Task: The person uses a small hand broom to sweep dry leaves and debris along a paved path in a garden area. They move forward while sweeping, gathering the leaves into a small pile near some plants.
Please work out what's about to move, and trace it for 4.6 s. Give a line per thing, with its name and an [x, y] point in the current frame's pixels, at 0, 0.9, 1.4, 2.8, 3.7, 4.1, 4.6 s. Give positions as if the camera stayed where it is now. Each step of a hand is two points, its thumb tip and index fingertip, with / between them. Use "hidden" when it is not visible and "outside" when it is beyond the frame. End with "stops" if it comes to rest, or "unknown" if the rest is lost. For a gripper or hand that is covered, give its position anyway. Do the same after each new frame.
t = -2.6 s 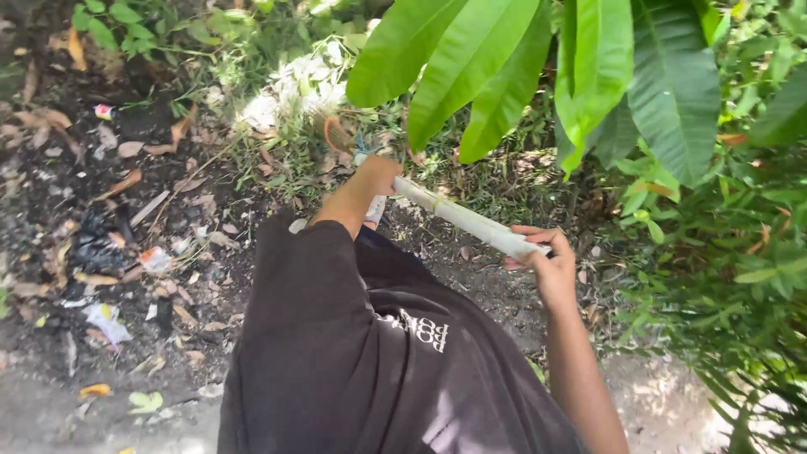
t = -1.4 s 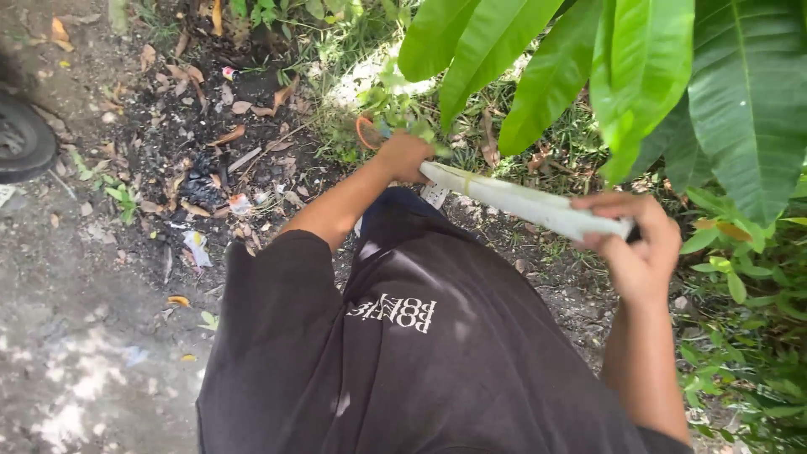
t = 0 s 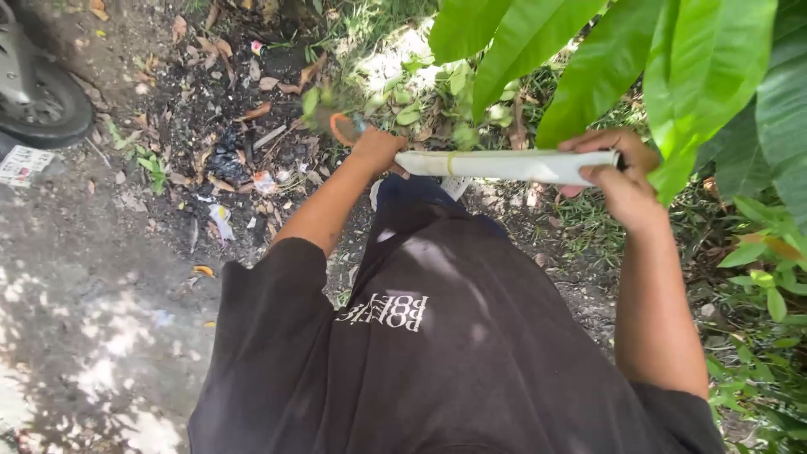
stick broom with white pipe handle: [426, 163] [506, 138] [444, 154] [408, 135] [433, 142] [406, 164] [355, 188]
left hand: [405, 179]/[402, 152] [488, 134]/[491, 116] [419, 159]/[420, 143] [398, 146]/[402, 124] [434, 143]/[438, 126] [405, 167]/[411, 151] [362, 185]/[366, 168]
right hand: [585, 171]/[584, 156] [577, 209]/[582, 199] [589, 173]/[586, 157] [523, 129]/[530, 112] [512, 188]/[524, 169] [474, 213]/[482, 192] [387, 240]/[391, 216]

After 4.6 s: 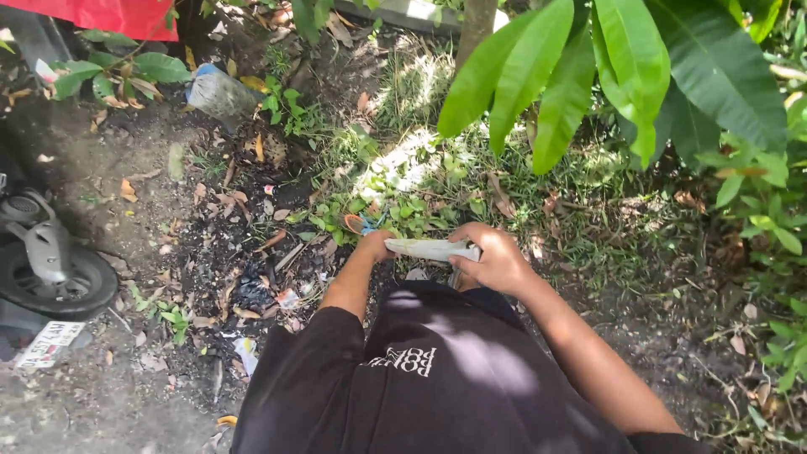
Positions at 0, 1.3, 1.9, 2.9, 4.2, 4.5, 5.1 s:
stick broom with white pipe handle: [401, 246] [558, 271] [476, 298] [602, 261] [611, 247] [542, 263] [474, 265]
left hand: [397, 255]/[397, 242] [525, 267]/[531, 256] [441, 297]/[447, 286] [575, 256]/[581, 253] [585, 245]/[597, 239] [509, 261]/[510, 255] [451, 273]/[460, 259]
right hand: [453, 257]/[451, 238] [672, 323]/[675, 315] [596, 287]/[590, 276] [695, 325]/[696, 319] [711, 339]/[715, 337] [666, 309]/[667, 306] [596, 277]/[590, 272]

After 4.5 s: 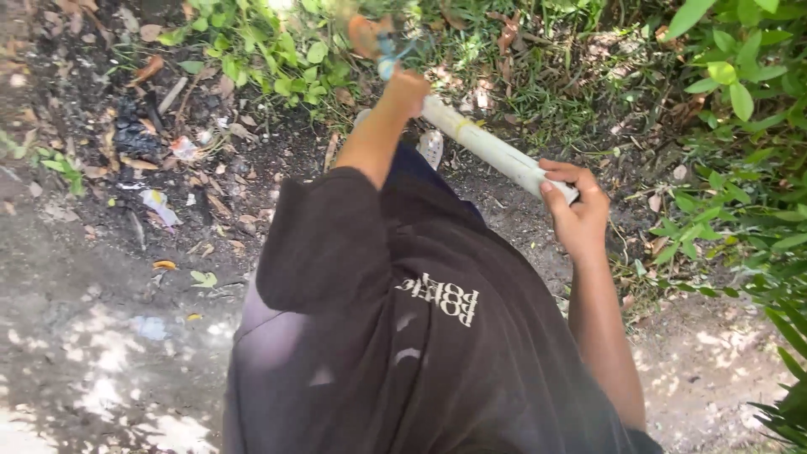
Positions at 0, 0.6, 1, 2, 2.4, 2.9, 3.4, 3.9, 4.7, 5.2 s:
stick broom with white pipe handle: [439, 113] [312, 114] [341, 56] [336, 191] [377, 246] [438, 241] [448, 9] outside [331, 131] [414, 41]
left hand: [416, 107]/[421, 99] [321, 122]/[331, 102] [373, 61]/[363, 50] [356, 178]/[360, 159] [380, 219]/[370, 210] [437, 207]/[439, 203] outside [370, 18]/[380, 4] [337, 132]/[334, 111] [409, 36]/[430, 19]
right hand: [545, 183]/[549, 178] [406, 147]/[407, 139] [412, 177]/[419, 182] [414, 275]/[422, 243] [484, 337]/[494, 317] [543, 406]/[555, 391] [443, 145]/[469, 109] [436, 35]/outside [401, 191]/[382, 158] [464, 172]/[460, 133]

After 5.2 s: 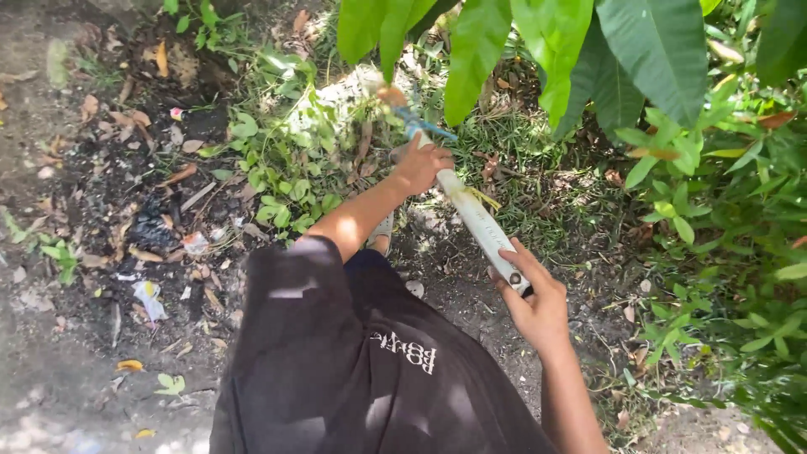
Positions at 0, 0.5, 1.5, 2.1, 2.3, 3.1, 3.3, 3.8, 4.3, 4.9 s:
stick broom with white pipe handle: [450, 184] [419, 149] [409, 251] [449, 225] [415, 223] [432, 134] [421, 125] [339, 162] [311, 207] [391, 150]
left hand: [435, 177]/[452, 166] [407, 151]/[416, 145] [401, 239]/[412, 226] [439, 211]/[451, 197] [402, 214]/[411, 200] [427, 150]/[438, 144] [408, 135]/[417, 129] [333, 177]/[340, 163] [310, 210]/[321, 197] [389, 155]/[408, 137]
right hand: [504, 283]/[500, 254] [453, 214]/[439, 185] [496, 349]/[474, 335] [496, 359]/[487, 348] [481, 315]/[476, 302] [492, 205]/[486, 195] [452, 178]/[438, 168] [432, 162]/[418, 151] [387, 203]/[370, 204] [439, 260]/[424, 247]

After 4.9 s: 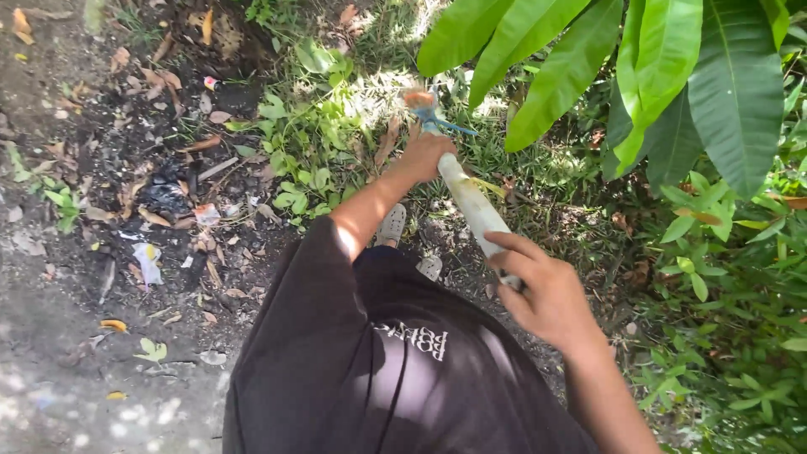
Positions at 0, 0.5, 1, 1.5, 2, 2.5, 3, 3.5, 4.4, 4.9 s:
stick broom with white pipe handle: [451, 169] [384, 203] [361, 255] [371, 328] [483, 277] [497, 198] [428, 206] [395, 255] [370, 52] outside
left hand: [435, 169]/[457, 156] [366, 206]/[371, 183] [345, 243]/[346, 228] [342, 308]/[346, 291] [452, 252]/[466, 232] [474, 192]/[491, 189] [403, 208]/[414, 199] [366, 253]/[370, 232] [378, 98]/[385, 70] outside
right hand: [500, 284]/[489, 270] [487, 273]/[464, 279] [486, 297]/[467, 311] [508, 377]/[496, 395] [661, 439]/[646, 450] [537, 290]/[529, 283] [530, 251]/[527, 244] [529, 285]/[521, 289] [398, 61]/[396, 53] outside

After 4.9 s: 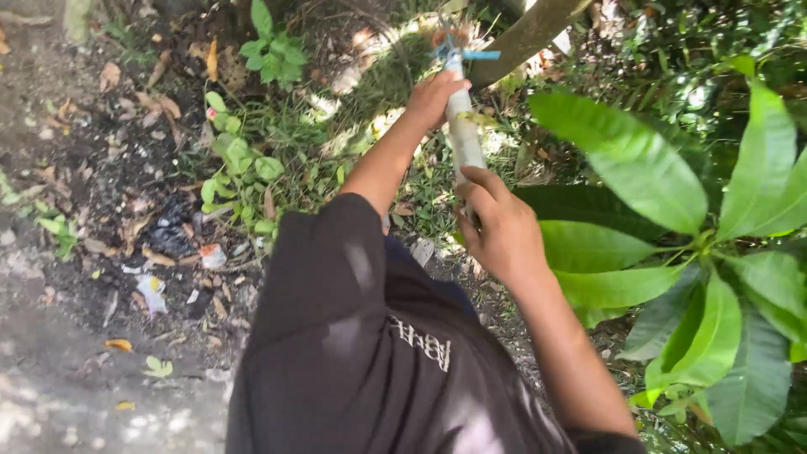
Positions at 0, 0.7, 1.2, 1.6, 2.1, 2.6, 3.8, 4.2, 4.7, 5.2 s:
stick broom with white pipe handle: [460, 108] [421, 222] [412, 362] outside outside outside outside outside outside outside
left hand: [467, 82]/[462, 83] [411, 212]/[418, 201] [392, 323]/[387, 312] [436, 384]/[439, 375] [422, 409]/[425, 404] [450, 430]/[450, 429] [400, 399]/[412, 394] outside [415, 433]/[426, 431] [372, 401]/[390, 389]
right hand: [463, 214]/[462, 192] [513, 282]/[512, 266] [516, 434]/[503, 419] outside outside outside outside outside outside outside

